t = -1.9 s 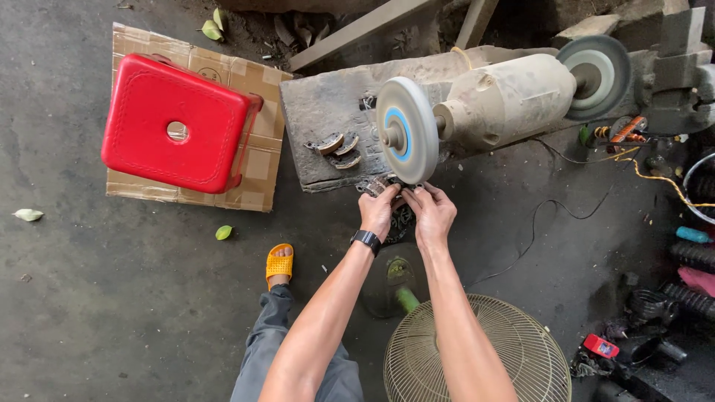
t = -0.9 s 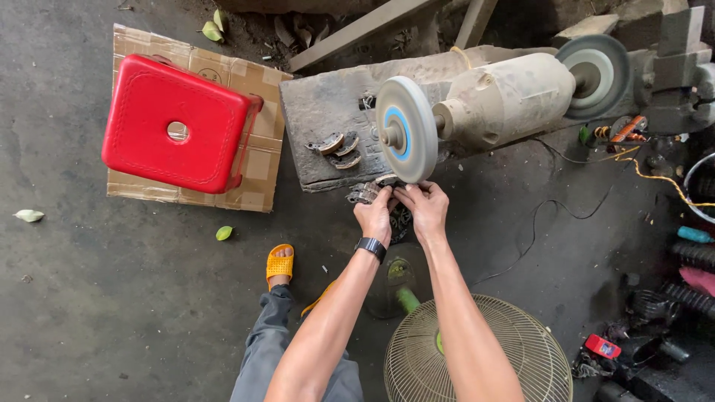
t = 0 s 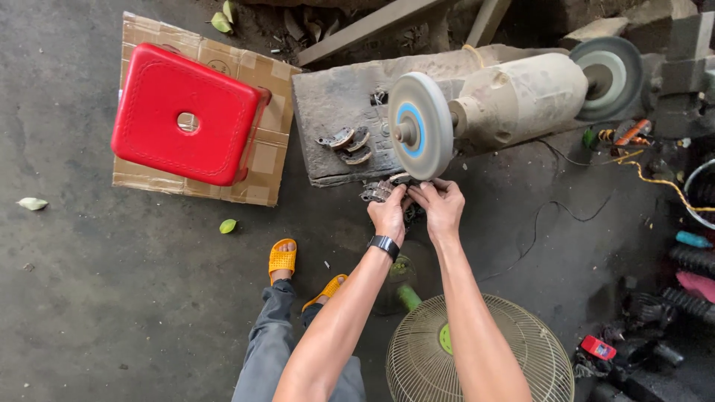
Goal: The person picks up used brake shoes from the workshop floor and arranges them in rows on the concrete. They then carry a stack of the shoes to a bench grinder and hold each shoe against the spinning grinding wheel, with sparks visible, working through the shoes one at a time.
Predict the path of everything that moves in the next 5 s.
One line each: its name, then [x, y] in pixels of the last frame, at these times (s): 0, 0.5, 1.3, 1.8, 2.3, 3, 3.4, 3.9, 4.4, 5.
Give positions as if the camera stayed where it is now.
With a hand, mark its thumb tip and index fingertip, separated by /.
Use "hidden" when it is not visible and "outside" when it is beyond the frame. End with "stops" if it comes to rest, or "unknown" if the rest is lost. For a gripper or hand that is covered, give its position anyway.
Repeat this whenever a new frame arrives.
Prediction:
curved metal brake shoe: [407, 181] [406, 183] [388, 215] [379, 205] [417, 186] [421, 186] [348, 190] [336, 162] stops
curved metal brake shoe: [380, 191] [381, 193] [355, 212] [346, 205] [380, 187] [386, 185] [299, 222] [359, 215] [389, 212] [407, 188]
curved metal brake shoe: [371, 193] [372, 196] [346, 211] [336, 203] [371, 189] [377, 184] [290, 219] [352, 214] [356, 213] [368, 194]
left hand: [402, 185]/[400, 184] [403, 186]/[403, 185] [373, 218]/[374, 199] [367, 209]/[368, 203] [398, 185]/[398, 181] [407, 185]/[408, 183] [318, 220]/[317, 226] [371, 222]/[371, 232] [379, 218]/[367, 203] [391, 193]/[392, 190]
right hand: [426, 182]/[430, 179] [428, 181]/[432, 179] [401, 225]/[398, 213] [388, 218]/[383, 213] [427, 189]/[423, 185] [433, 193]/[432, 189] [358, 203]/[356, 195] [376, 223]/[370, 214] [407, 207]/[400, 206] [407, 192]/[406, 186]

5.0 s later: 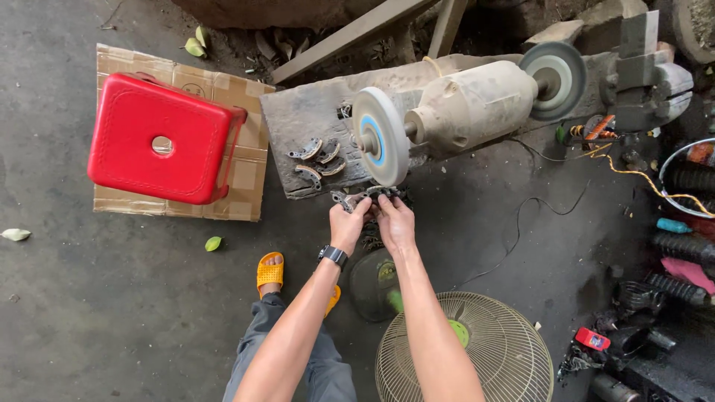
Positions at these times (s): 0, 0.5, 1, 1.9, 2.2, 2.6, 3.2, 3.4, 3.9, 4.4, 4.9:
curved metal brake shoe: [382, 193] [384, 189] [398, 187] [383, 188] [376, 192] [375, 215] [383, 194] [380, 188] [385, 185] stops
curved metal brake shoe: [345, 201] [347, 197] [356, 194] [352, 205] [346, 212] [353, 217] [355, 201] [353, 197] [355, 194] [365, 193] [358, 190]
left hand: [367, 199]/[367, 196] [372, 190]/[371, 189] [383, 190]/[384, 188] [377, 198]/[375, 197] [370, 206]/[367, 203] [376, 224]/[372, 204] [382, 198]/[380, 192] [378, 192]/[377, 187] [380, 188]/[379, 185] [391, 188]/[391, 187] [385, 188]/[385, 186]
right hand: [383, 197]/[381, 191] [390, 190]/[386, 184] [401, 189]/[398, 184] [390, 187]/[383, 187] [383, 193]/[378, 194] [381, 225]/[380, 214] [401, 199]/[399, 194] [399, 192]/[397, 187] [399, 189]/[399, 183] [410, 191]/[411, 185] [405, 192]/[406, 187]

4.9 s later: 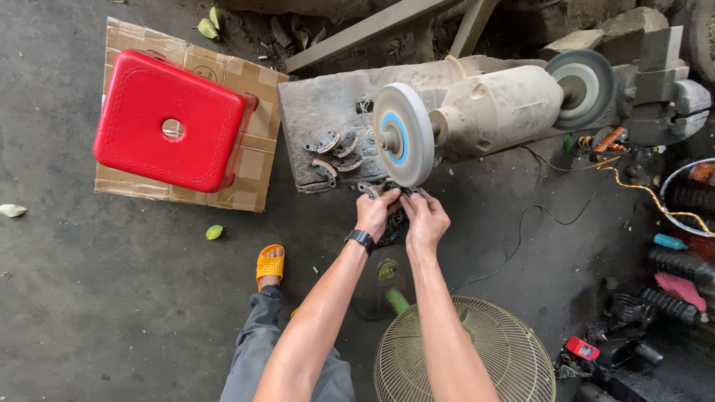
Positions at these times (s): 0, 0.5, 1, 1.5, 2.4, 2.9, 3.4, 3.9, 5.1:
curved metal brake shoe: [400, 188] [400, 188] [404, 190] [404, 191] [406, 189] [400, 188] [393, 187] [352, 230] [318, 180]
curved metal brake shoe: [369, 190] [370, 189] [372, 190] [372, 191] [375, 193] [371, 197] [365, 200] [321, 223] [388, 216]
left hand: [396, 189]/[397, 188] [397, 189]/[398, 188] [400, 190]/[400, 188] [400, 191]/[400, 189] [402, 191]/[401, 189] [397, 193]/[395, 187] [391, 193]/[389, 186] [343, 237]/[348, 218] [370, 216]/[372, 206]
right hand: [416, 195]/[417, 190] [418, 196]/[418, 190] [419, 197]/[420, 191] [419, 197]/[422, 192] [423, 193]/[424, 188] [417, 189]/[422, 187] [413, 187]/[419, 186] [356, 244]/[357, 232] [385, 222]/[390, 214]

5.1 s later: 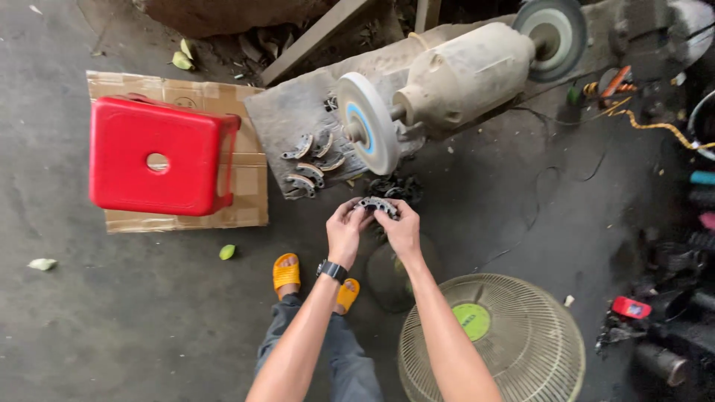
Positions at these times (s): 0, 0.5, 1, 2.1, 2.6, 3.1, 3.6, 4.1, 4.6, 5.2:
curved metal brake shoe: [379, 205] [374, 183] [372, 180] [381, 178] [380, 179] [363, 190] [375, 180] [375, 181] [370, 211] [379, 181]
left hand: [360, 208]/[360, 198] [359, 191]/[356, 189] [366, 183]/[364, 182] [376, 186]/[373, 184] [375, 189]/[370, 187] [361, 207]/[354, 204] [375, 186]/[370, 185] [377, 191]/[372, 191] [374, 215]/[370, 202] [375, 183]/[378, 179]
right hand: [377, 212]/[382, 203] [377, 187]/[376, 181] [384, 179]/[383, 173] [390, 176]/[385, 173] [387, 176]/[382, 175] [370, 189]/[363, 185] [388, 175]/[383, 172] [388, 175]/[383, 175] [376, 217]/[372, 204] [394, 183]/[392, 177]

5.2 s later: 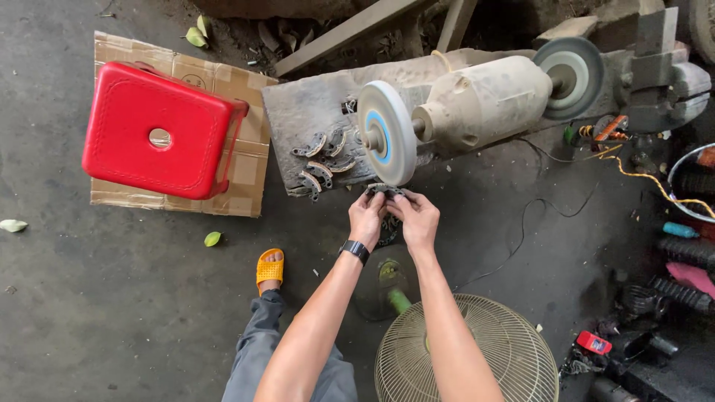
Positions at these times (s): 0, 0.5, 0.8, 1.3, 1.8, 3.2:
left hand: [380, 193]/[383, 189] [381, 185]/[383, 184] [387, 186]/[389, 183] [393, 186]/[396, 186] [388, 185]/[390, 182] [384, 186]/[385, 180]
right hand: [400, 195]/[399, 190] [402, 188]/[401, 183] [405, 191]/[406, 185] [411, 193]/[412, 185] [407, 189]/[408, 182] [406, 184]/[408, 181]

